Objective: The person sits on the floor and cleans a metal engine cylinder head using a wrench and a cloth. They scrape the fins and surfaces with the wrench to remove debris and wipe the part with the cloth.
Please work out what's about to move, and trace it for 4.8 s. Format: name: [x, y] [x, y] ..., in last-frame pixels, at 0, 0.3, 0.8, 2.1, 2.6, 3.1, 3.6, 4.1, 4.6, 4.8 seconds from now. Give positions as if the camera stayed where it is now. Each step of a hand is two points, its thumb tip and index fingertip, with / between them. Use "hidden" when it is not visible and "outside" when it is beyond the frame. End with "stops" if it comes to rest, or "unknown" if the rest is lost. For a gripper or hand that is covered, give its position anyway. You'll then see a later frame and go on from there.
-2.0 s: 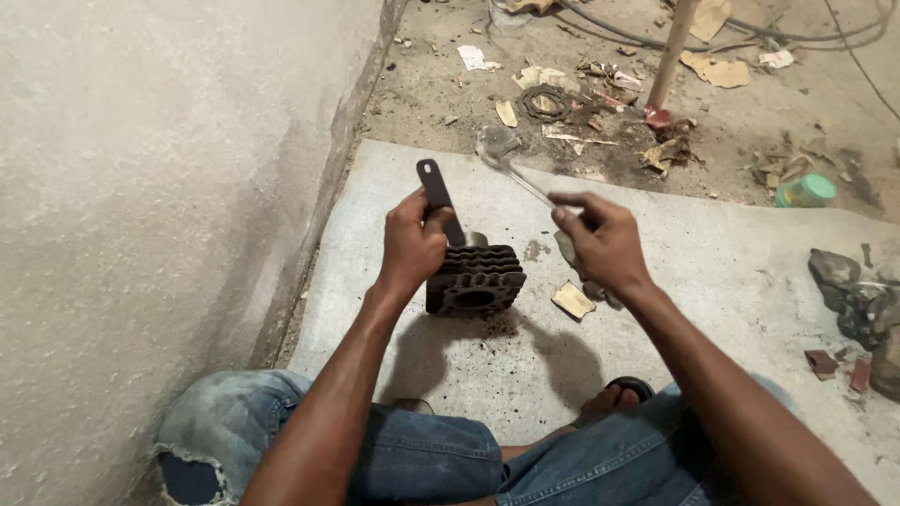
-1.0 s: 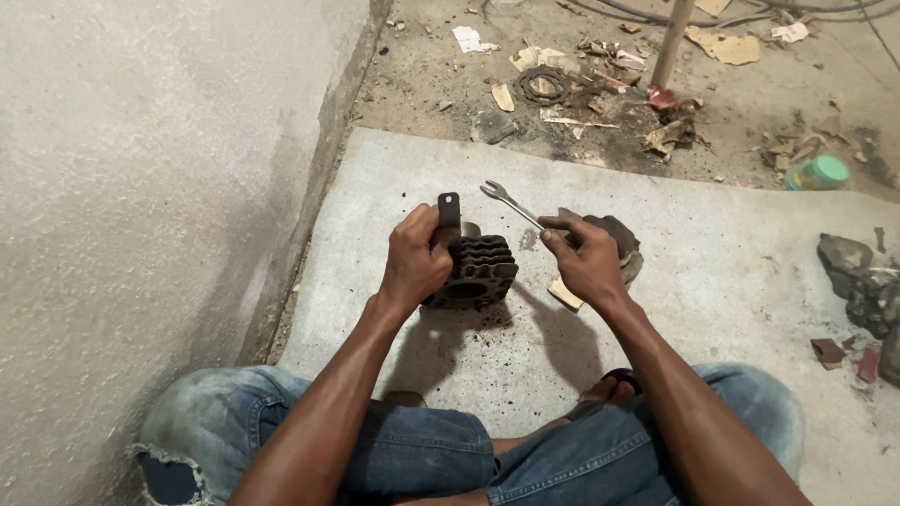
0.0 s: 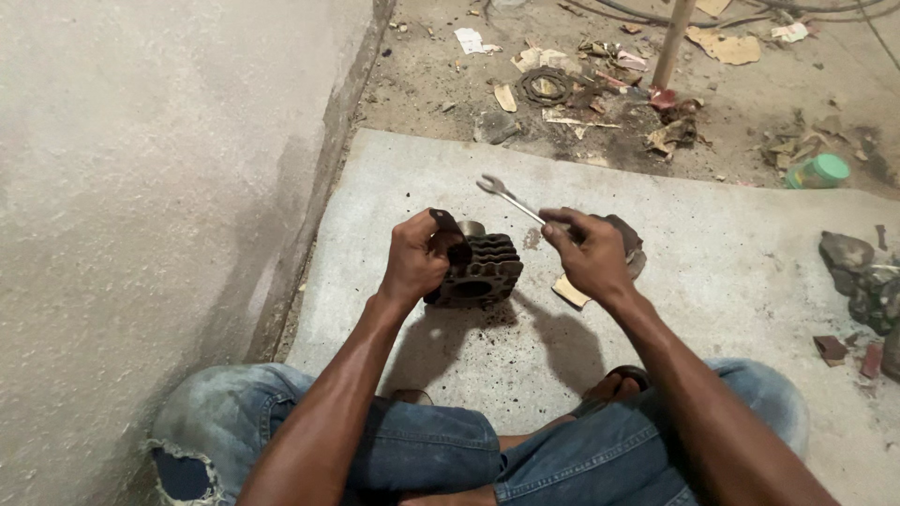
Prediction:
silver open-ended wrench: [529, 212] [471, 168] [476, 209] [536, 210] [487, 176] [504, 182] [513, 259] [514, 254] [513, 255] [520, 226]
flat metal scraper blade: [450, 232] [448, 236] [452, 234] [444, 229] [443, 230] [408, 203] [384, 207] [410, 211] stops
left hand: [447, 232]/[459, 238] [452, 234]/[458, 235] [452, 238]/[458, 236] [442, 236]/[451, 236] [442, 239]/[449, 234] [413, 207]/[420, 208] [390, 203]/[399, 209] [419, 215]/[422, 220] stops
right hand: [547, 230]/[542, 216] [501, 199]/[491, 178] [496, 224]/[484, 213] [557, 227]/[551, 214] [515, 200]/[507, 183] [529, 212]/[525, 190] [533, 273]/[534, 273] [537, 275]/[532, 274] [537, 263]/[523, 254] [548, 234]/[533, 233]

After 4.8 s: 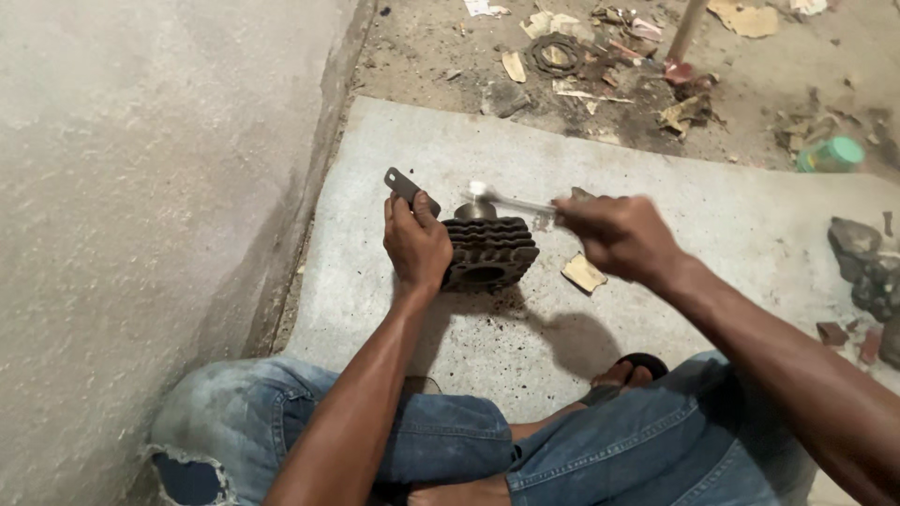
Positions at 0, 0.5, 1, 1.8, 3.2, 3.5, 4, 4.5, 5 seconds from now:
silver open-ended wrench: [534, 207] [521, 220] [538, 214] [552, 233] [547, 215] [562, 208] [558, 219] [563, 214] [566, 208]
right hand: [566, 215]/[548, 215] [553, 226]/[537, 225] [577, 219]/[553, 219] [597, 236]/[570, 229] [593, 223]/[571, 223] [581, 220]/[575, 218] [578, 238]/[571, 233] [581, 240]/[574, 240] [579, 232]/[573, 235]

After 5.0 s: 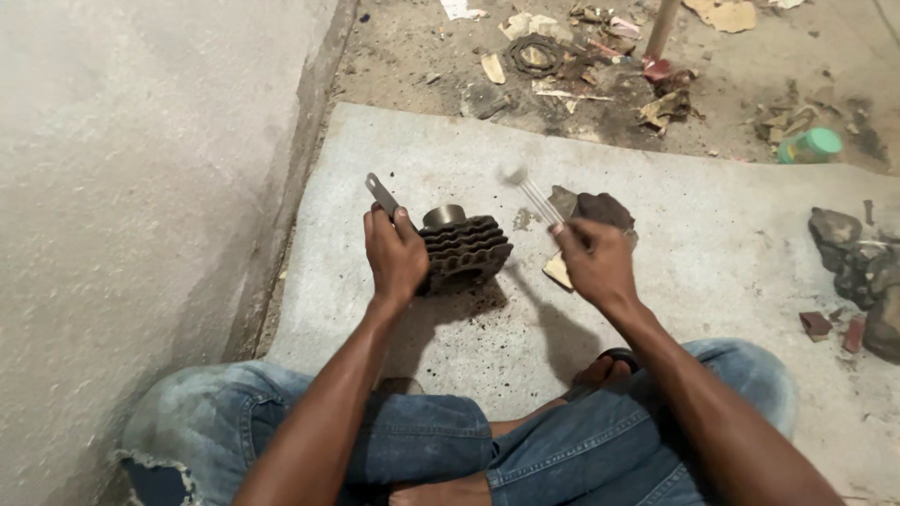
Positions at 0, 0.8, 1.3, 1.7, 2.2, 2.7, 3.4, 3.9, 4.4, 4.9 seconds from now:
silver open-ended wrench: [547, 208] [542, 203] [528, 220] [559, 195] [544, 202] [536, 215] [528, 229] [539, 226] [528, 236] [553, 197]
flat metal scraper blade: [387, 201] [364, 203] [369, 200] [370, 199] [368, 199] [368, 195] stops
left hand: [401, 209]/[403, 214] [374, 206]/[377, 212] [379, 205]/[380, 212] [382, 203]/[382, 211] [379, 204]/[379, 211] [382, 204]/[383, 211] [384, 201]/[384, 207] stops
right hand: [559, 231]/[555, 235] [559, 220]/[557, 221] [537, 232]/[536, 225] [573, 221]/[565, 220] [563, 231]/[557, 230] [556, 235]/[552, 235] [544, 243]/[545, 247] [560, 243]/[563, 242] [540, 248]/[545, 247] [570, 224]/[564, 225]

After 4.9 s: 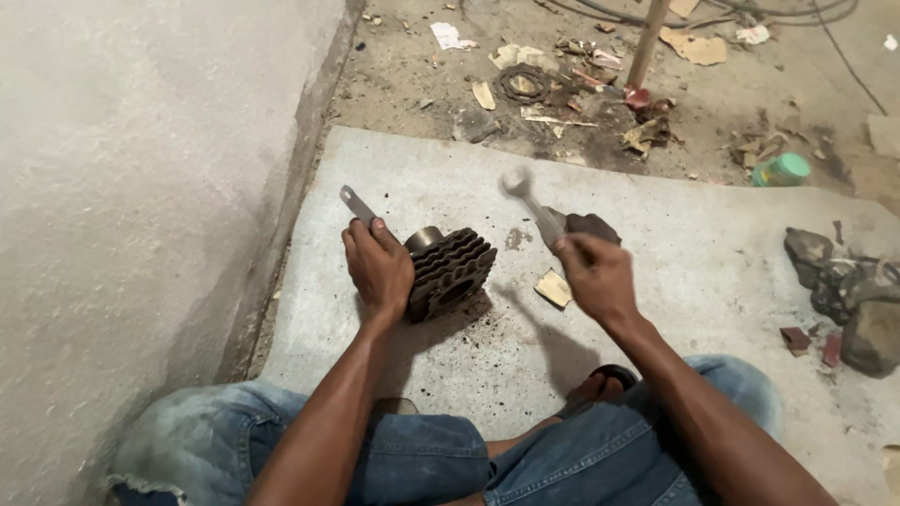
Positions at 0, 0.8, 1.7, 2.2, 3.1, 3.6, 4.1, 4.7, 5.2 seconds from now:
silver open-ended wrench: [544, 219] [494, 234] [491, 237] [494, 239] [491, 266] [491, 265] [480, 280] [485, 266] [482, 273]
flat metal scraper blade: [366, 214] [359, 234] [366, 227] [356, 217] [362, 216] stops
left hand: [379, 221]/[379, 230] [363, 231]/[369, 233] [373, 229]/[377, 236] [359, 217]/[362, 220] stops
right hand: [562, 246]/[556, 247] [516, 253]/[511, 242] [509, 261]/[503, 257] [516, 259]/[514, 251] [508, 283]/[510, 278] [506, 282]/[510, 282] [498, 296]/[503, 298] [506, 283]/[512, 288] [496, 287]/[502, 293]

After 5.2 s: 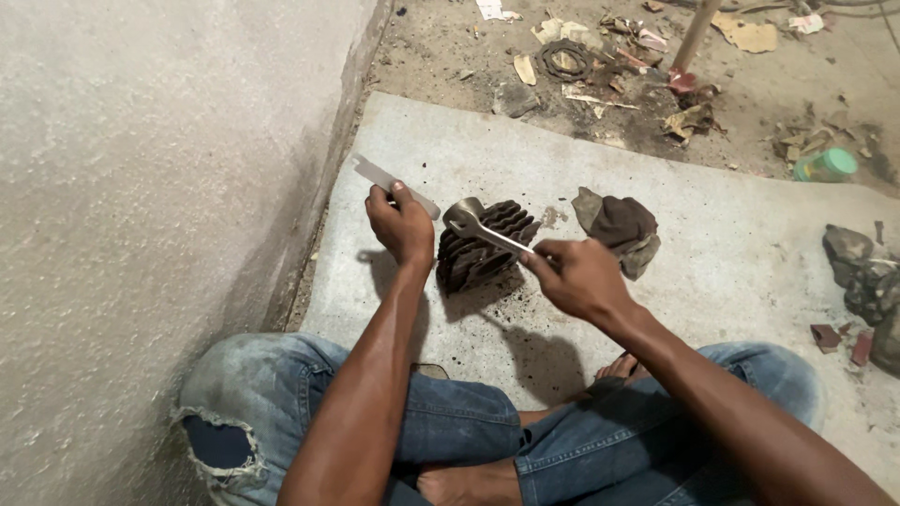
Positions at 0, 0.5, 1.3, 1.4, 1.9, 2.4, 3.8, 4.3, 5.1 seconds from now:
dark finned engine cylinder: [484, 246] [484, 246] [484, 246] [484, 246] [484, 246] [484, 246] [457, 239] [400, 234] [420, 228]
silver open-ended wrench: [512, 245] [503, 246] [515, 227] [510, 239] [508, 240] [552, 246] [540, 271] stops
flat metal scraper blade: [397, 187] [398, 187] [396, 186] [397, 183] [397, 177] [473, 165] [560, 224] [575, 246] [540, 239]
left hand: [396, 183]/[398, 189] [398, 182]/[402, 189] [396, 180]/[399, 188] [398, 179]/[400, 186] [402, 177]/[403, 182] [463, 179]/[464, 176] [449, 228]/[431, 207] [399, 257]/[386, 186] [402, 216]/[409, 183]
right hand: [529, 258]/[531, 265] [521, 260]/[529, 266] [533, 240]/[536, 249] [525, 252]/[533, 265] [528, 257]/[534, 254] [567, 252]/[574, 258] [571, 238]/[568, 224] [566, 248]/[563, 239] [546, 249]/[546, 243]

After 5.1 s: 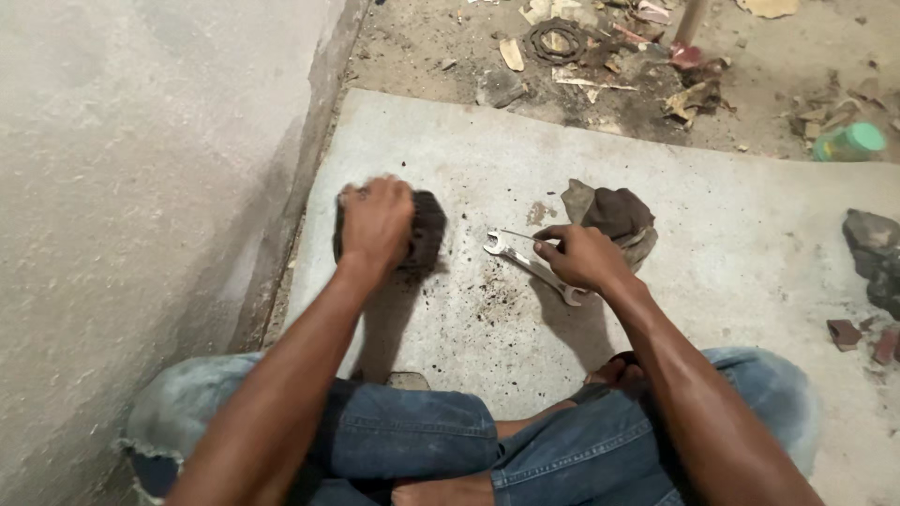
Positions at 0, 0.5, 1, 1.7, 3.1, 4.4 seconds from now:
dark finned engine cylinder: [397, 232] [388, 168] [405, 228] [415, 232] [428, 232] [413, 208]
flat metal scraper blade: [530, 238] [532, 236] [533, 235] [532, 246] [482, 261] [451, 230]
left hand: [382, 219]/[389, 185] [380, 195]/[370, 139] [396, 232]/[387, 188] [403, 241]/[404, 196] [411, 289]/[420, 184] [395, 250]/[404, 180]
right hand: [535, 247]/[538, 241] [540, 247]/[542, 239] [544, 246]/[545, 242] [542, 255]/[542, 248] [490, 275]/[487, 269] [464, 238]/[466, 235]

